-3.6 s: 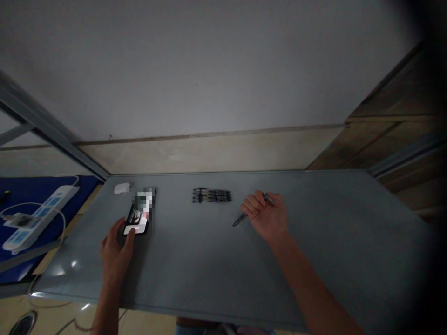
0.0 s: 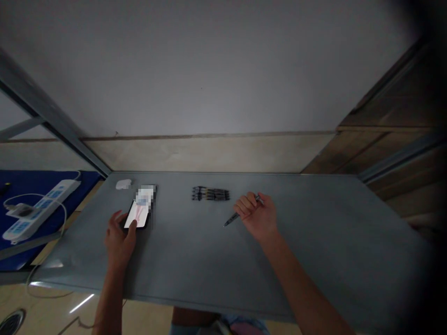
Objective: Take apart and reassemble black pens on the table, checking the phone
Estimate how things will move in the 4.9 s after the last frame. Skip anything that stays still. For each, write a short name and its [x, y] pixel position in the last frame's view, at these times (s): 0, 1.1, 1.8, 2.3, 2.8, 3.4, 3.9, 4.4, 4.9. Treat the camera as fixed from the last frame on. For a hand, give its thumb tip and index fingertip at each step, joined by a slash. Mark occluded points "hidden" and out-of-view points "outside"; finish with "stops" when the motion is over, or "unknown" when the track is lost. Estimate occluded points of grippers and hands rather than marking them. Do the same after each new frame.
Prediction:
left hand: [135, 221]/[122, 211] [142, 224]/[120, 212] [141, 227]/[122, 211] [143, 225]/[121, 210] [145, 222]/[121, 211] [144, 222]/[121, 214] [144, 220]/[123, 214] stops

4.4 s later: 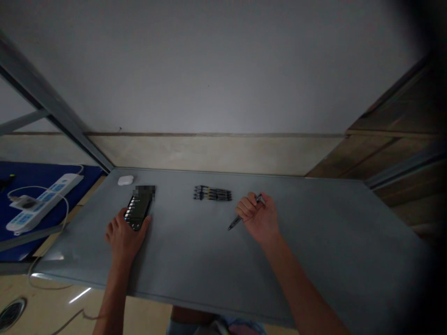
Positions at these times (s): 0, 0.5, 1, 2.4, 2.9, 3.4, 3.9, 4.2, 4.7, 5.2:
black pen: [244, 213] [242, 211] [240, 211] [243, 212] [241, 210] [239, 212] [228, 214] [224, 211] [213, 189] [183, 185]
left hand: [147, 216]/[126, 209] [146, 215]/[127, 208] [142, 214]/[133, 206] [141, 215]/[131, 208] [143, 215]/[131, 207] [141, 215]/[129, 207] [225, 235]/[223, 228] [221, 218]/[224, 218] [214, 184]/[216, 189] [187, 184]/[186, 183]
right hand: [258, 193]/[259, 206] [258, 192]/[258, 205] [255, 193]/[255, 204] [256, 193]/[259, 206] [258, 190]/[257, 206] [257, 190]/[255, 203] [245, 190]/[238, 200] [243, 191]/[234, 199] [226, 202]/[220, 207] [227, 203]/[224, 200]

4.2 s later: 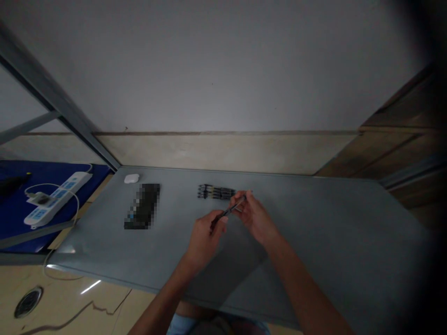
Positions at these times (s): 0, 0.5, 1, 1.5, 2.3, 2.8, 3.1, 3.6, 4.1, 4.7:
black pen: [228, 210] [218, 188] [187, 184] [185, 187] [188, 191] stops
black pen: [216, 198] [216, 198] [216, 198] [216, 198] [221, 200] [224, 204] stops
left hand: [226, 217]/[228, 217] [218, 183]/[221, 188] [192, 182]/[190, 182] [187, 187]/[186, 188] [224, 207]/[223, 203] [225, 208]/[222, 207] [225, 208]/[222, 211] [223, 204]/[220, 206] [225, 206]/[222, 209] [228, 208]/[224, 209]
right hand: [247, 190]/[238, 198] [230, 201]/[224, 206] [231, 202]/[229, 199] [231, 204]/[226, 196] [229, 208]/[224, 206] [231, 211]/[221, 206] [233, 212]/[224, 208] [228, 205]/[225, 205] [229, 207]/[229, 206] [232, 203]/[228, 202]

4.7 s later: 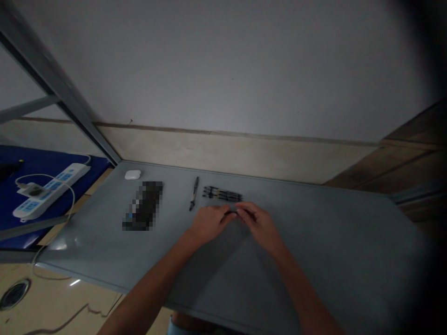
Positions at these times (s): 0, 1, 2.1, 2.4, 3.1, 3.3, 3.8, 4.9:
black pen: [231, 211] [226, 205] [232, 214] [231, 212] hidden hidden hidden [226, 200]
thin pen refill: hidden [235, 205] [237, 214] [237, 213] [247, 203] [247, 203] [245, 204] [241, 203]
small black pen cap: hidden [255, 209] [248, 199] stops
left hand: [235, 214]/[229, 214] [226, 208]/[227, 210] [235, 217]/[233, 215] [230, 209]/[225, 205] [169, 197]/[167, 178] [168, 197]/[165, 177] [180, 195]/[187, 176] [227, 204]/[230, 204]
right hand: [239, 209]/[234, 207] [246, 206]/[241, 202] [242, 206]/[242, 220] [241, 205]/[245, 221] [259, 199]/[261, 217] [259, 200]/[262, 217] [257, 199]/[260, 217] [252, 200]/[255, 217]

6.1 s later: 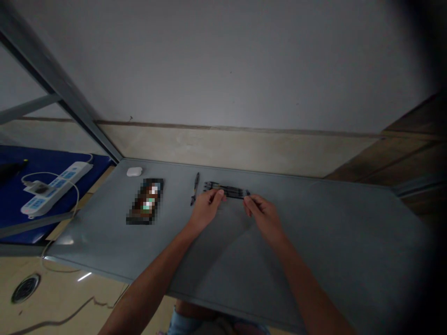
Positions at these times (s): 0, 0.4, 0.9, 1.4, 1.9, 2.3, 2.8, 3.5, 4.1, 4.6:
left hand: [223, 190]/[224, 200] [226, 194]/[227, 202] [221, 193]/[221, 204] [223, 192]/[220, 203] [219, 188]/[218, 204] [219, 190]/[220, 207] [225, 194]/[225, 204] [220, 192]/[220, 203] stops
right hand: [246, 196]/[245, 208] [251, 194]/[252, 212] [252, 194]/[254, 213] [248, 196]/[249, 212] [246, 197]/[244, 205] [246, 196]/[246, 207] [249, 195]/[250, 211] [245, 197]/[246, 209] [244, 198]/[242, 206] [245, 197]/[242, 203]

